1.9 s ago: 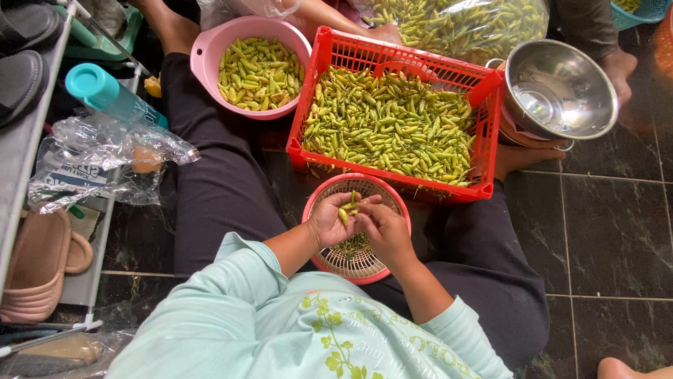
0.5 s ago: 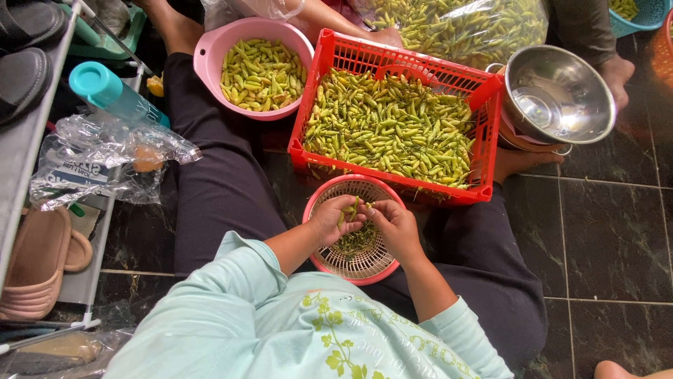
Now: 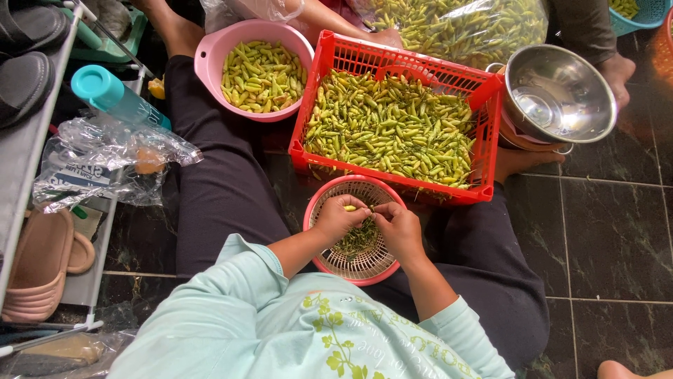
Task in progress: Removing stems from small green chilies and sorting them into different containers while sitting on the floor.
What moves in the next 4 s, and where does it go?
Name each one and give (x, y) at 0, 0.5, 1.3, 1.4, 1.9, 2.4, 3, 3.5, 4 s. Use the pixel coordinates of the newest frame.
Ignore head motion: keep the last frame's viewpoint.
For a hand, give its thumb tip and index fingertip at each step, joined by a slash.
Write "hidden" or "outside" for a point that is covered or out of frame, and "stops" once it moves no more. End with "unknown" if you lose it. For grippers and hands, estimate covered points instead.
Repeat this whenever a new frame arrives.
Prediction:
handful of green chilies: (351, 208) (288, 116) hidden hidden hidden hidden hidden hidden hidden
handful of green chilies: hidden hidden hidden hidden (348, 136) (377, 180) (370, 198) (367, 205) (363, 199)
left hand: (368, 213)/(365, 209) (286, 97)/(282, 101) (404, 144)/(404, 130) (401, 145)/(401, 136) (358, 115)/(360, 114) (385, 166)/(388, 164) (385, 210)/(385, 198) (378, 223)/(382, 191) (370, 195)/(368, 189)
right hand: (373, 219)/(374, 213) (373, 220)/(369, 216) (368, 225)/(369, 221) (369, 225)/(370, 221) (385, 208)/(382, 204) (393, 194)/(399, 181) (388, 205)/(388, 205) (374, 213)/(380, 202) (391, 201)/(383, 207)

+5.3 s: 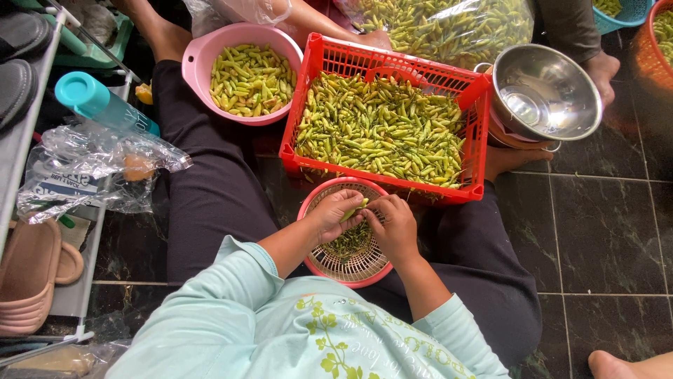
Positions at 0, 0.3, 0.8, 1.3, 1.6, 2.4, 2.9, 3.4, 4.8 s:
handful of green chilies: (353, 211) (352, 208) (350, 212) (344, 202) (350, 203) (359, 220) (330, 169) hidden hidden
left hand: (361, 194)/(358, 196) (355, 195)/(360, 192) (366, 215)/(365, 207) (338, 178)/(358, 179) (340, 179)/(367, 180) (367, 208)/(368, 209) (334, 156)/(331, 150) (292, 85)/(294, 90) (312, 187)/(296, 183)
right hand: (364, 210)/(368, 207) (371, 214)/(373, 215) (370, 214)/(368, 215) (370, 206)/(373, 196) (360, 211)/(366, 200) (374, 217)/(378, 218) (375, 217)/(379, 216) (374, 219)/(376, 216) (342, 242)/(345, 240)

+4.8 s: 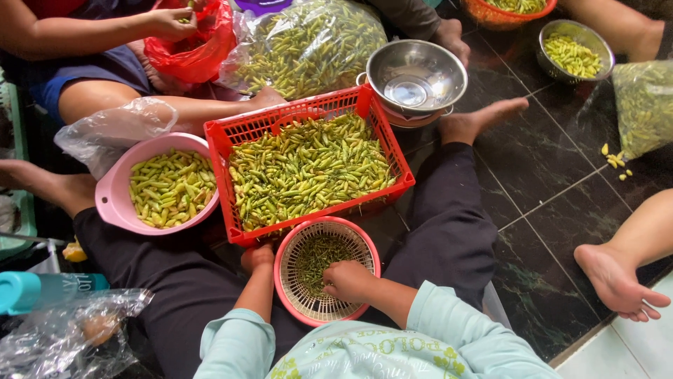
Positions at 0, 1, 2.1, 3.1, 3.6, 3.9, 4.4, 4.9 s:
handful of green chilies: hidden hidden (309, 267) (283, 230) (264, 229) (267, 228) (274, 225) (280, 222)
left hand: (275, 247)/(259, 251) (247, 259)/(245, 258) (304, 269)/(307, 258) (301, 227)/(293, 225) (261, 216)/(267, 206) (263, 215)/(270, 208) (277, 210)/(279, 206) (289, 215)/(287, 213)
right hand: (326, 287)/(328, 282) (313, 272)/(312, 269) (318, 274)/(317, 270) (294, 218)/(293, 219) (311, 226)/(299, 229) (304, 212)/(306, 203) (276, 216)/(273, 211) (298, 224)/(311, 228)

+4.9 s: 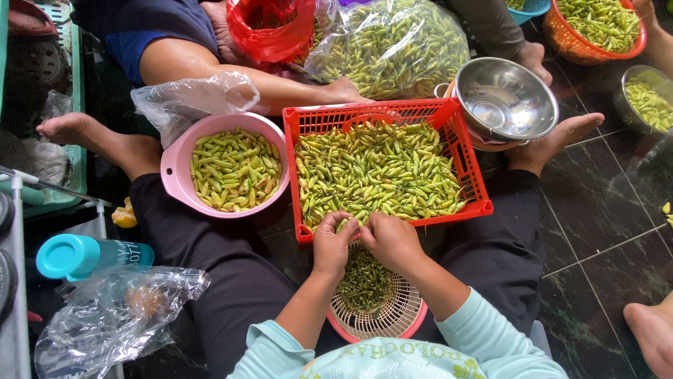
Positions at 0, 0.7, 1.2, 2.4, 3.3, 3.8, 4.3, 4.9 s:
handful of green chilies: (343, 224) (332, 220) (333, 220) (346, 225) (359, 247) (366, 246) (342, 241) (362, 248)
left hand: (354, 219)/(350, 217) (330, 208)/(329, 198) (337, 209)/(330, 200) (360, 225)/(353, 217) (370, 242)/(369, 240) (374, 247)/(372, 245) (342, 226)/(345, 226) (374, 252)/(370, 245)
right hand: (363, 231)/(373, 237) (370, 198)/(363, 186) (383, 197)/(383, 194) (369, 211)/(369, 208) (374, 250)/(375, 259) (379, 263)/(382, 247) (377, 250)/(374, 243) (382, 241)/(381, 244)

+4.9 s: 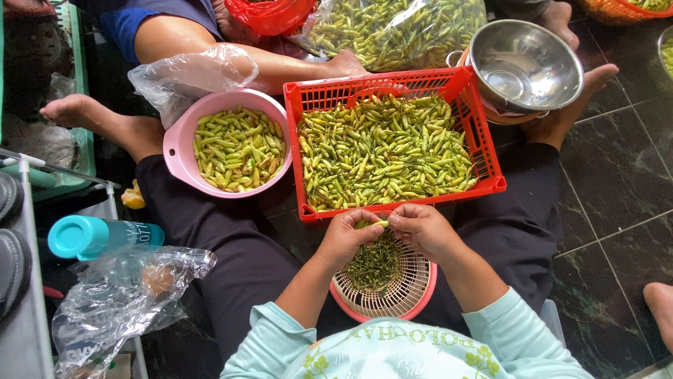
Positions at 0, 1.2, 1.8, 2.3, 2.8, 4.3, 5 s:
handful of green chilies: (370, 224) (352, 205) (339, 203) (343, 199) (343, 205) (365, 217) hidden
left hand: (383, 228)/(379, 221) (366, 202)/(362, 197) (344, 194)/(347, 179) (362, 200)/(353, 189) (358, 209)/(353, 202) (365, 228)/(364, 227) (353, 196)/(350, 185)
right hand: (391, 217)/(390, 220) (369, 193)/(369, 194) (365, 187)/(373, 187) (358, 188)/(361, 189) (366, 202)/(371, 206) (375, 210)/(377, 211) (410, 155)/(409, 154)

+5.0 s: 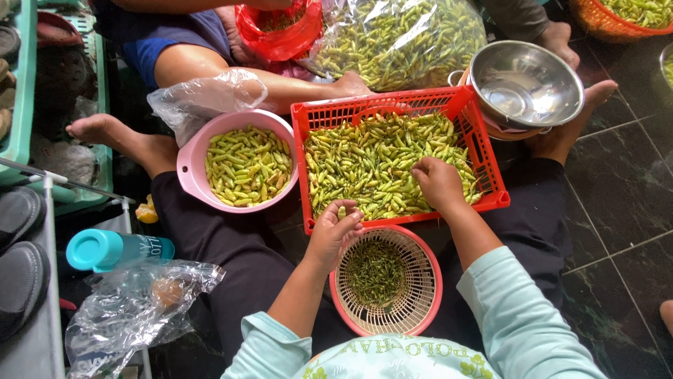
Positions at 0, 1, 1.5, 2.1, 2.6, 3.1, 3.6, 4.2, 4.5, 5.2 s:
handful of green chilies: hidden (360, 230) (378, 238) (381, 243) (365, 231) hidden hidden hidden hidden hidden
small green chili: hidden hidden hidden hidden hidden hidden hidden (364, 233) (337, 219) (343, 218)
left hand: (358, 214)/(354, 204) (379, 231)/(377, 228) (392, 249)/(384, 237) (386, 251)/(387, 243) (370, 236)/(371, 229) (282, 187)/(278, 177) (349, 208)/(340, 185) (361, 226)/(363, 226) (333, 209)/(337, 202) (346, 203)/(349, 196)
right hand: (413, 174)/(413, 173) (384, 224)/(386, 220) (388, 229)/(386, 232) (398, 234)/(397, 232) (399, 244)/(398, 241) (374, 216)/(372, 212) (354, 190)/(359, 189) (385, 276)/(392, 280) (390, 264)/(388, 265) (386, 156)/(385, 153)

